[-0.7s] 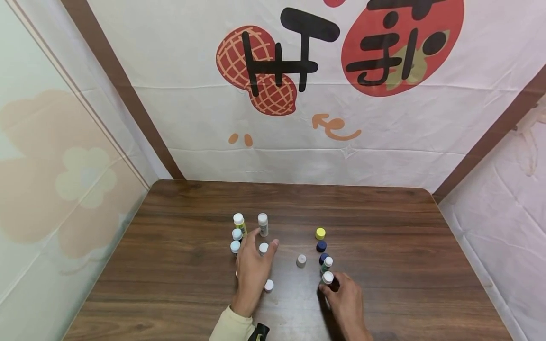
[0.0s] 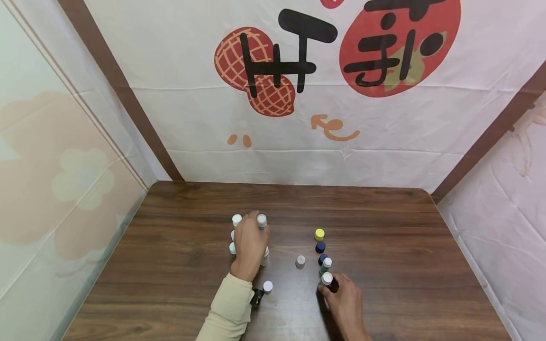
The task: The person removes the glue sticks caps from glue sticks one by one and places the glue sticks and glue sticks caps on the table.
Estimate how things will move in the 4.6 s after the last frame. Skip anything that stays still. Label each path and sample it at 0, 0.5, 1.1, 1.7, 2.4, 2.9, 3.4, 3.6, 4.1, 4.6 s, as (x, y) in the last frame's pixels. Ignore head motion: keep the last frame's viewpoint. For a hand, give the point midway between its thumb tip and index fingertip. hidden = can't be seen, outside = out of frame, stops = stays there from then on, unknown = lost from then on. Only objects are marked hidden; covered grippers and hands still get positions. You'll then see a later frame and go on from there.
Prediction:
white glue stick: (263, 225) (263, 225) (263, 225) (266, 222) (274, 231) (283, 243) (292, 255) (293, 257) (292, 259) (296, 264)
translucent glue stick cap: (262, 219) (263, 219) (262, 219) (259, 215) (265, 218) (272, 225) (284, 237) (286, 240) (285, 240) (279, 236)
left hand: (252, 221) (252, 220) (253, 220) (251, 213) (257, 216) (264, 225) (277, 237) (280, 240) (278, 240) (271, 236)
right hand: (312, 282) (312, 282) (312, 281) (312, 283) (319, 279) (306, 271) (285, 262) (282, 261) (281, 265) (284, 267)

